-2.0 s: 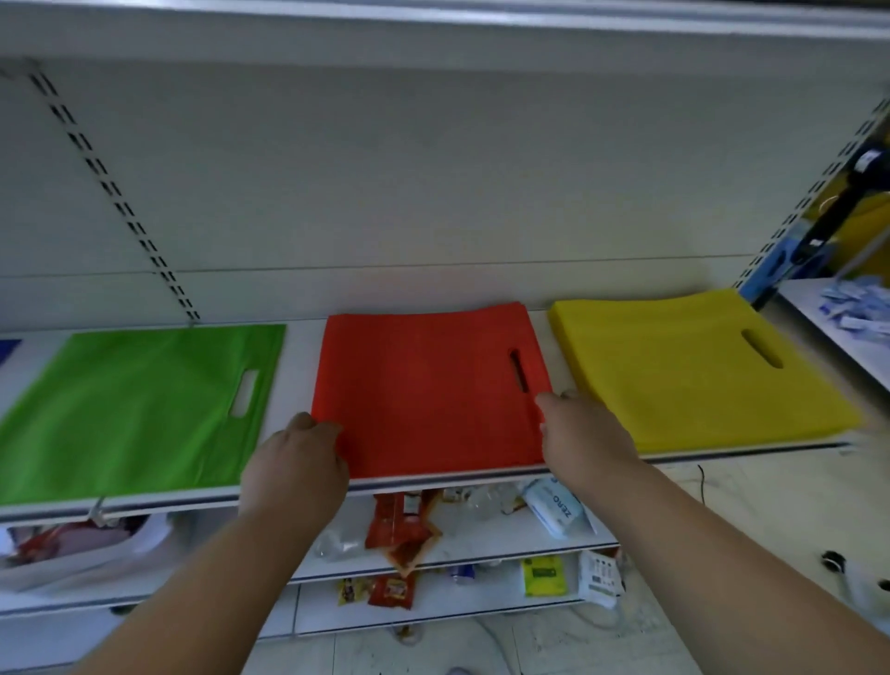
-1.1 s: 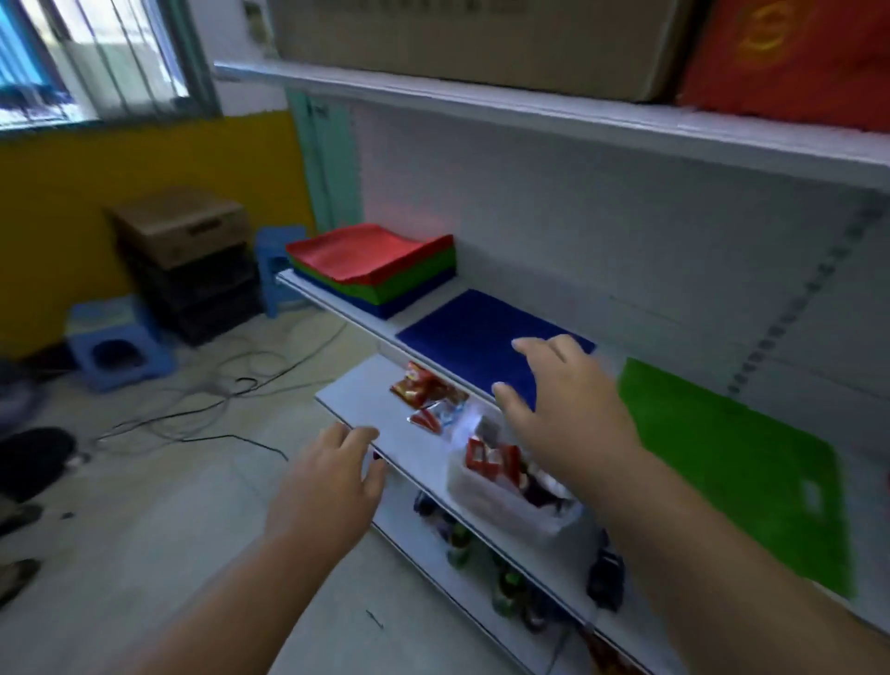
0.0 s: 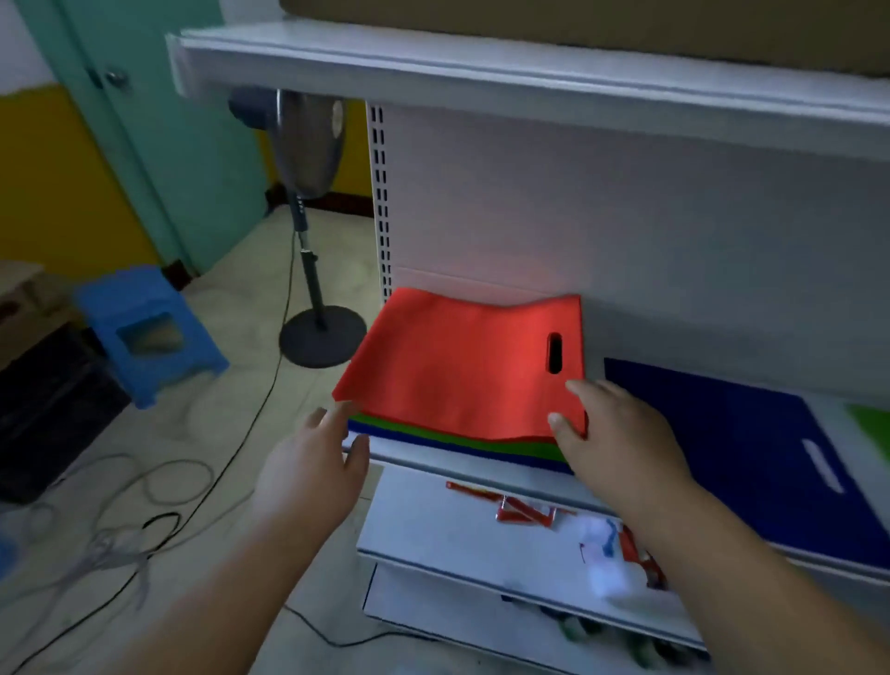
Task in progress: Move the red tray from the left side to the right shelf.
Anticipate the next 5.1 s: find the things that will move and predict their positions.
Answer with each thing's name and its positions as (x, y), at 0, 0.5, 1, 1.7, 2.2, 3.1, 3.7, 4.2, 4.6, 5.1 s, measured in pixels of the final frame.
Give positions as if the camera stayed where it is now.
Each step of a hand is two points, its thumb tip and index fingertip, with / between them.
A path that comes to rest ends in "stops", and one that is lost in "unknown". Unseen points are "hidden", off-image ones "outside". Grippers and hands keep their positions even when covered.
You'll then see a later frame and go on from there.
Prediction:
red flat bag with handle slot: (466, 365) (465, 363) (450, 384) (742, 411) outside outside outside outside stops
left hand: (363, 430)/(356, 399) (347, 405)/(348, 385) (325, 395)/(322, 385) (553, 442)/(571, 414) outside outside outside outside outside outside/(641, 646)
right hand: (554, 407)/(568, 373) (554, 412)/(570, 386) (546, 442)/(566, 423) outside outside outside outside outside outside (816, 492)/(772, 419)

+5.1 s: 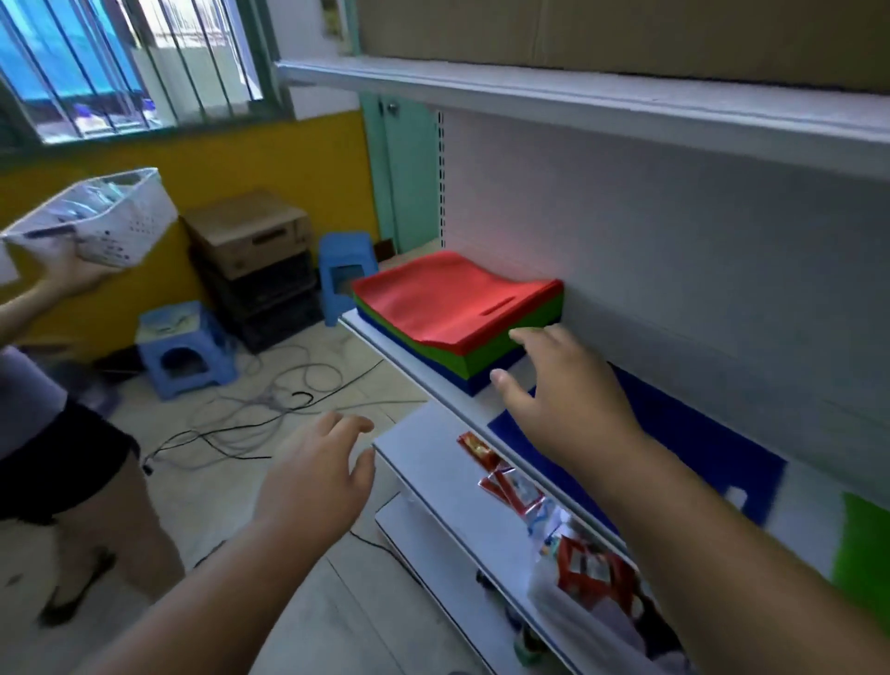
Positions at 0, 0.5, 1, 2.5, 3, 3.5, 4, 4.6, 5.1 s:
red flat bag with handle slot: (452, 298) (452, 298) (444, 302) (815, 578) hidden hidden hidden hidden hidden
left hand: (370, 447)/(370, 425) (345, 329)/(352, 314) (349, 291)/(360, 279) (565, 475)/(613, 467) outside outside outside outside outside
right hand: (496, 365)/(512, 322) (451, 296)/(476, 282) (432, 318)/(462, 322) outside unknown

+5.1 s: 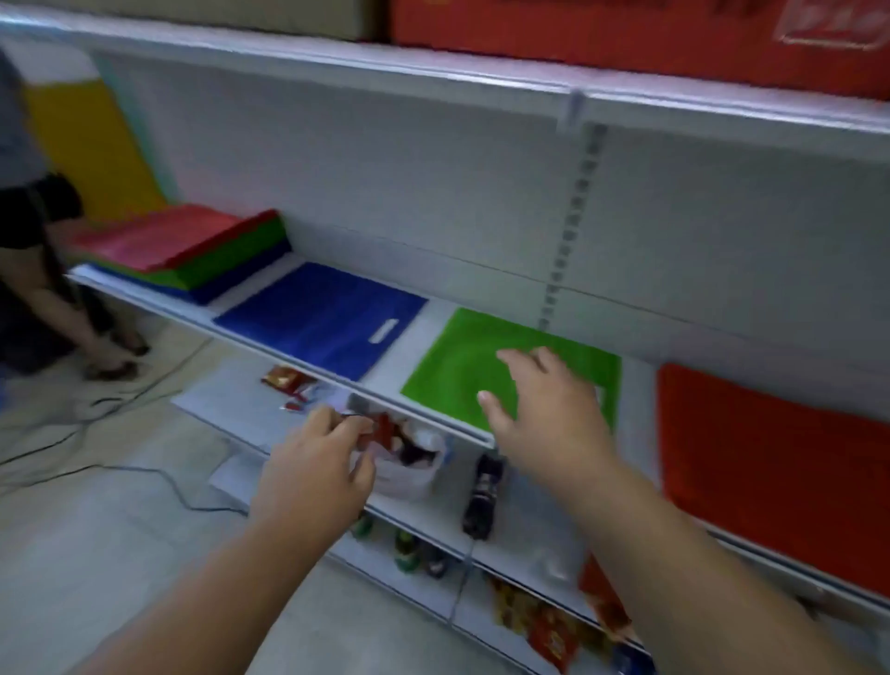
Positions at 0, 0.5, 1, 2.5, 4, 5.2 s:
red flat bag with handle slot: (167, 234) (167, 234) (167, 234) (170, 249) (560, 387) (736, 470)
left hand: (369, 452)/(364, 438) (58, 378)/(57, 355) (40, 282)/(46, 271) (65, 234)/(78, 231) (378, 346)/(403, 331) (706, 464)/(701, 454)
right hand: (481, 395)/(500, 356) (154, 278)/(172, 245) (129, 204)/(153, 184) (130, 254)/(167, 243) (525, 523)/(602, 499) outside

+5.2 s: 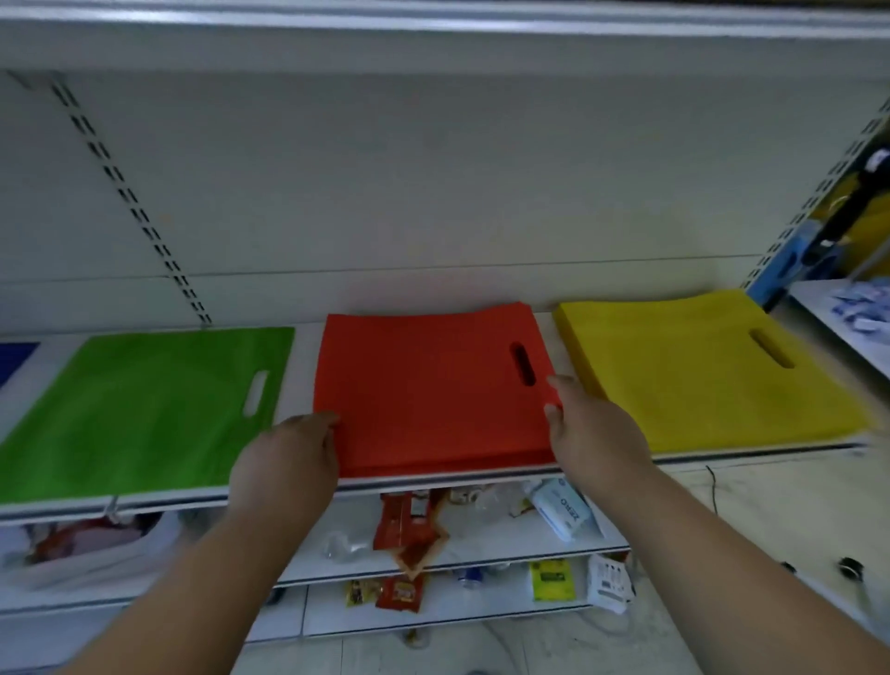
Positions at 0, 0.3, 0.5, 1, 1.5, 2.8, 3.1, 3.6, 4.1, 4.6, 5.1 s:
red flat bag with handle slot: (434, 390) (438, 387) (447, 364) stops
red flat bag with handle slot: hidden hidden hidden outside outside outside outside outside outside outside (378, 382)
left hand: (325, 426)/(336, 412) (340, 437)/(349, 442) (350, 433)/(332, 437) outside outside outside outside outside outside outside (270, 374)/(296, 348)
right hand: (548, 397)/(550, 369) (556, 411)/(553, 402) (544, 406)/(545, 377) outside outside outside outside outside outside outside (512, 508)/(550, 457)

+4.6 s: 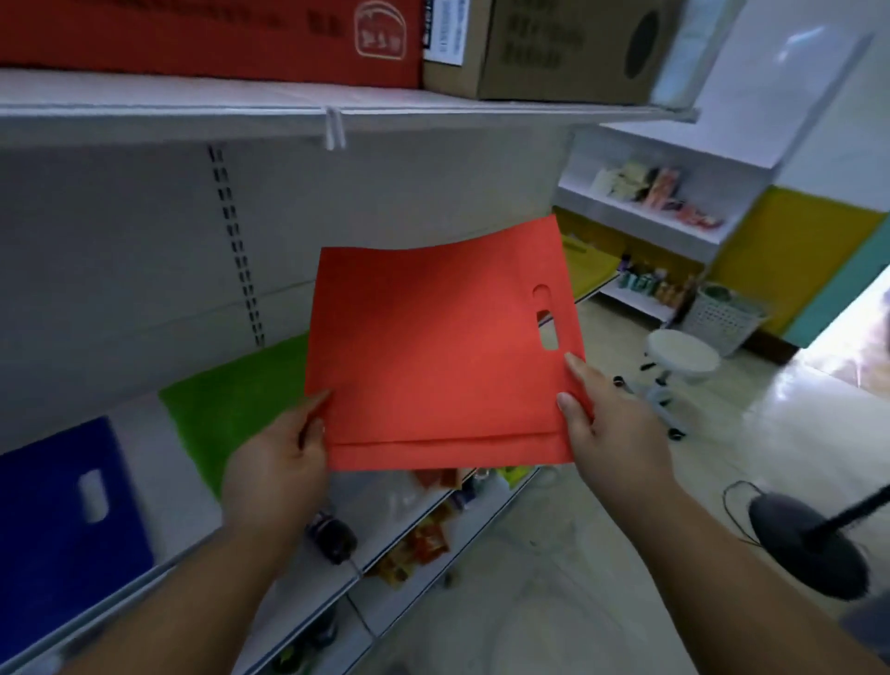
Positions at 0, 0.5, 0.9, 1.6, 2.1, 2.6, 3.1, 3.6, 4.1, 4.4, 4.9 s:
red flat bag with handle slot: (445, 348) (481, 296) (443, 323) (429, 338) (443, 307) stops
left hand: (315, 419)/(324, 386) (422, 307)/(426, 288) (448, 328)/(439, 322) (458, 344)/(448, 345) (365, 490)/(332, 493) unknown
right hand: (563, 390)/(570, 346) (582, 291)/(578, 272) (537, 277)/(525, 266) (527, 286)/(522, 280) (414, 362)/(388, 325) outside unknown

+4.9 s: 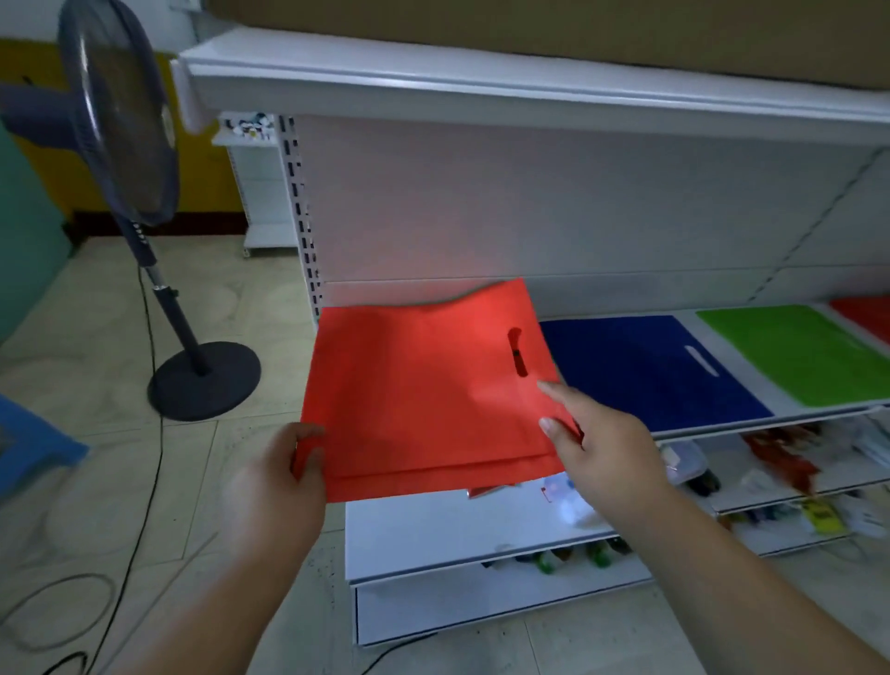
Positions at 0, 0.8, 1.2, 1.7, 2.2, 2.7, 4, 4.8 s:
red flat bag with handle slot: (431, 392) outside outside outside outside outside hidden hidden
left hand: (310, 451)/(324, 433) outside outside outside outside outside (536, 513)/(507, 497) (349, 425)/(330, 419)
right hand: (546, 419)/(538, 376) outside outside outside outside outside (595, 365)/(567, 328) (524, 391)/(535, 382)

